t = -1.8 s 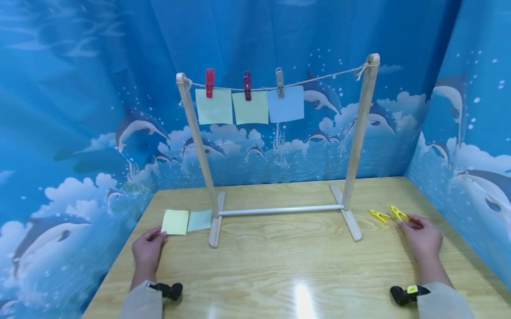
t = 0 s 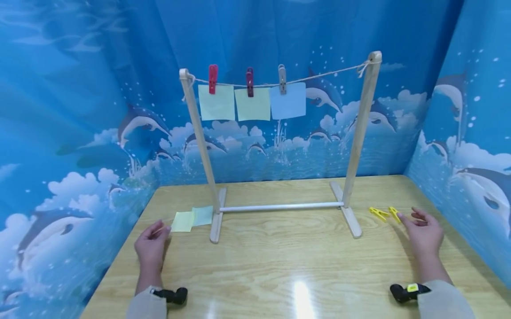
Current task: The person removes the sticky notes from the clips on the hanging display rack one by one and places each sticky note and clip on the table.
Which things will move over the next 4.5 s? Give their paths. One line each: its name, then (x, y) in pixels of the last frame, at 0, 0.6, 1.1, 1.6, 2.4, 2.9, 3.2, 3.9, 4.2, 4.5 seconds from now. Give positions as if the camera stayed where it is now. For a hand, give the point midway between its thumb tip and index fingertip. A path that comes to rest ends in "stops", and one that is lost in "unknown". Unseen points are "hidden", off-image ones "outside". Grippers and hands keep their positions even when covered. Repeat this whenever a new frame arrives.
left hand: (164, 224) (173, 216) (183, 208) (199, 198) (226, 185) (241, 177) (249, 174) (265, 164) (267, 155) (271, 149)
right hand: (407, 210) (400, 200) (390, 194) (380, 184) (361, 170) (353, 156) (352, 144) (336, 127) (326, 115) (318, 103)

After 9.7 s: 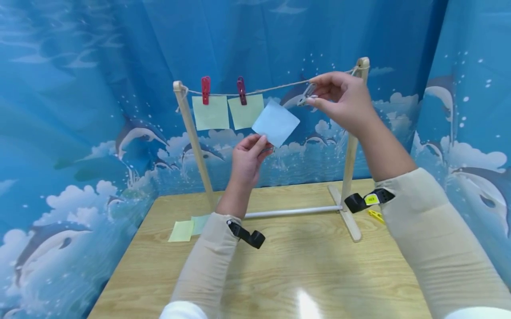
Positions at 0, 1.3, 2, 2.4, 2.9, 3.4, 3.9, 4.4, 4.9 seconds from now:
blue sticky note: (275, 123) (260, 141) (247, 151) (238, 158) (227, 167) (215, 178) (205, 193) (194, 206) (189, 220)
grey clothespin: (307, 95) (330, 126) (342, 142) (349, 150) (357, 160) (365, 170) (371, 181) (378, 194) (387, 208)
left hand: (264, 136) (246, 148) (232, 158) (223, 164) (215, 175) (202, 184) (191, 197) (181, 211) (175, 226)
right hand: (309, 90) (338, 121) (350, 140) (357, 148) (365, 159) (374, 171) (379, 181) (386, 196) (394, 211)

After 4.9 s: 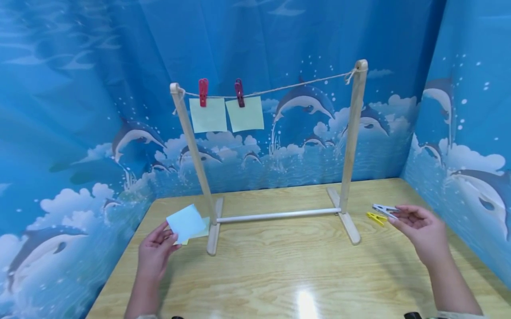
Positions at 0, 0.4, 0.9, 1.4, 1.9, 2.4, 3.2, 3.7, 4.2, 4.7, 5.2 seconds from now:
blue sticky note: (186, 223) (184, 235) (186, 243) (190, 246) (190, 252) (194, 256) stops
grey clothespin: (386, 211) (385, 220) (383, 224) (380, 230) (378, 235) (377, 234) stops
left hand: (172, 229) (170, 240) (172, 247) (178, 250) (179, 251) (179, 250) (179, 239) (186, 234) (194, 224) (209, 213) (221, 201)
right hand: (393, 214) (392, 225) (388, 229) (386, 233) (382, 236) (380, 236) (379, 219) (372, 212) (362, 205) (349, 193) (336, 181)

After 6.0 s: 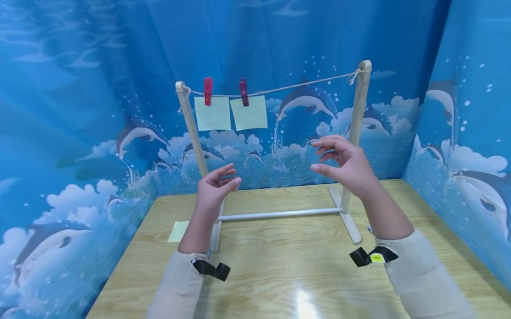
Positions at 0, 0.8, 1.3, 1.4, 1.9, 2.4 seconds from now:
left hand: (235, 171) (243, 146) (247, 135) (247, 133) (247, 125) (247, 125)
right hand: (313, 155) (284, 118) (262, 99) (258, 95) (246, 82) (242, 84)

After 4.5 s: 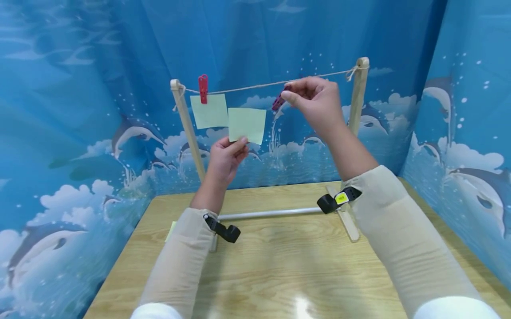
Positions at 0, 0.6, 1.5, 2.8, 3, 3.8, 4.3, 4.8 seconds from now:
light green sticky note: (247, 126) (242, 132) (234, 141) (221, 170) (214, 175) (191, 196) (181, 214) (171, 231)
purple clothespin: (281, 98) (297, 113) (319, 134) (353, 167) (356, 173) (364, 189) (378, 207) (391, 220)
left hand: (244, 136) (239, 142) (228, 148) (211, 178) (205, 182) (183, 205) (172, 224) (162, 242)
right hand: (283, 90) (298, 110) (325, 131) (362, 167) (365, 171) (373, 190) (385, 210) (397, 223)

